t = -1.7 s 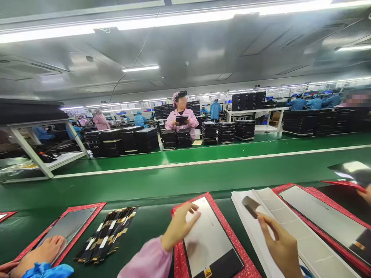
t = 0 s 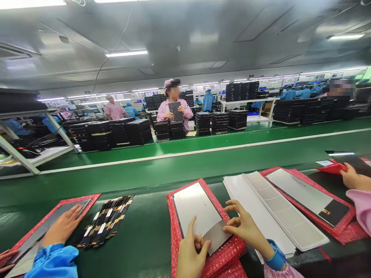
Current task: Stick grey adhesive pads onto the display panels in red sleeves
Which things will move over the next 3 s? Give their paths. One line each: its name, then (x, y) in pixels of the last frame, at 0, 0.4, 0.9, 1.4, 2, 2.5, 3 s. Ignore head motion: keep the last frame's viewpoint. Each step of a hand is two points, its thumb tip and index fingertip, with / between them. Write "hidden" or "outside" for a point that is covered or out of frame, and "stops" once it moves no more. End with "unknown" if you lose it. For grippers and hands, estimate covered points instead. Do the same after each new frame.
left hand: (208, 238)/(195, 217) (208, 237)/(196, 216) (206, 238)/(196, 216) (206, 238)/(197, 217) (204, 240)/(194, 217) (204, 256)/(209, 242) (186, 255)/(185, 244)
right hand: (226, 226)/(228, 205) (225, 227)/(227, 205) (226, 227)/(226, 205) (226, 227)/(225, 207) (228, 228)/(226, 209) (228, 248)/(223, 224) (226, 219)/(224, 213)

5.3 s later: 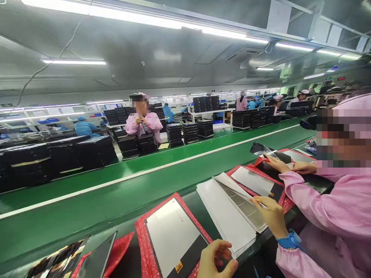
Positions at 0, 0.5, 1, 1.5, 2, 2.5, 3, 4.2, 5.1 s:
grey adhesive pad: hidden hidden hidden (244, 235) (244, 235) (262, 198) (202, 243) (193, 253) (193, 253)
white backing sheet of grey pads: (238, 190) (239, 192) (223, 208) (226, 211) (226, 211) (224, 213) stops
left hand: (232, 265)/(229, 250) (239, 266)/(233, 251) (232, 237)/(230, 234) (235, 239)/(233, 241) (235, 239)/(234, 241) (229, 235)/(225, 240) (209, 250)/(205, 254) (186, 260)/(177, 249) (184, 260)/(177, 247)
right hand: (253, 202)/(253, 202) (254, 200)/(254, 203) (235, 243)/(228, 239) (238, 248)/(234, 233) (238, 248)/(232, 233) (269, 196)/(269, 189) (213, 259)/(206, 245) (202, 239)/(199, 228) (204, 241)/(203, 229)

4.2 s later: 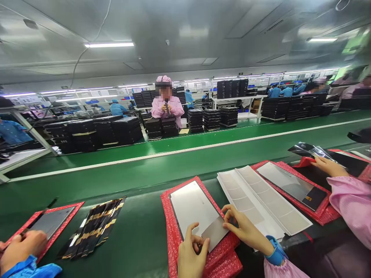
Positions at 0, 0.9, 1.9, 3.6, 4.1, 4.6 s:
display panel in red sleeve: (196, 215) (196, 215) (196, 215) (145, 239) (137, 233) (137, 233)
grey adhesive pad: (215, 232) (214, 233) (213, 233) (138, 269) hidden hidden
left hand: (208, 237)/(199, 225) (205, 236)/(198, 223) (202, 240)/(191, 220) (118, 255)/(118, 259) (233, 216)/(231, 211) (244, 214)/(246, 217)
right hand: (225, 223)/(222, 213) (226, 225)/(225, 214) (228, 225)/(225, 210) (248, 226)/(246, 217) (249, 218)/(245, 212) (247, 218)/(247, 213)

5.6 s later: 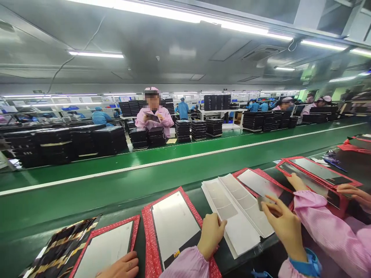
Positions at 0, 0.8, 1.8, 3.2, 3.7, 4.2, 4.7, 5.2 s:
grey adhesive pad: (264, 204) (195, 235) (192, 245) stops
left hand: (144, 237)/(147, 249) (188, 237)/(187, 240) (184, 249)/(183, 252) (181, 249)/(182, 252) (182, 251)/(182, 253) (180, 255)/(170, 238) (214, 273)/(207, 244) (214, 267)/(203, 237)
right hand: (264, 204)/(266, 197) (204, 225)/(208, 212) (206, 235)/(204, 219) (204, 238)/(204, 222) (205, 238)/(204, 223) (209, 246)/(213, 224) (220, 248)/(220, 231) (223, 248)/(221, 235)

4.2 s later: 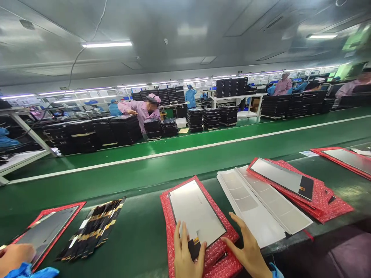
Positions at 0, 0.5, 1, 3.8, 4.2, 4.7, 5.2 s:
grey adhesive pad: (245, 204) (245, 204) (245, 204) (245, 204) (245, 204) (245, 204) (254, 196)
white backing sheet of grey pads: (246, 205) (246, 205) (246, 205) (246, 205) (246, 205) (250, 199) (252, 198)
left hand: (200, 241)/(190, 224) (234, 260)/(226, 232) (234, 255)/(222, 226) (197, 216)/(196, 210) (236, 198)/(232, 193) (246, 197)/(240, 200) (248, 197)/(243, 200)
right hand: (229, 235)/(233, 215) (241, 239)/(241, 223) (245, 240)/(242, 226) (237, 213)/(232, 207) (241, 205)/(240, 202) (244, 203)/(241, 202) (247, 202)/(240, 200)

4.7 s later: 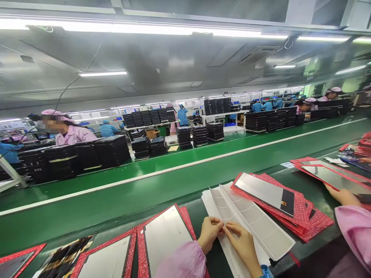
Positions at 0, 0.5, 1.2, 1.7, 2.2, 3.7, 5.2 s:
grey adhesive pad: (228, 215) (230, 219) (249, 218) (211, 229) (178, 265) (180, 272) (182, 269)
white backing sheet of grey pads: (232, 222) (233, 221) (233, 228) (227, 228) stops
left hand: (227, 220)/(222, 224) (228, 220)/(225, 224) (220, 224)/(219, 226) (214, 234)/(212, 238) (176, 265)/(175, 274) outside outside
right hand: (225, 228)/(224, 227) (227, 227)/(221, 225) (257, 215)/(257, 218) (218, 245)/(214, 237) (195, 249)/(200, 234) (202, 258)/(193, 235) outside/(186, 260)

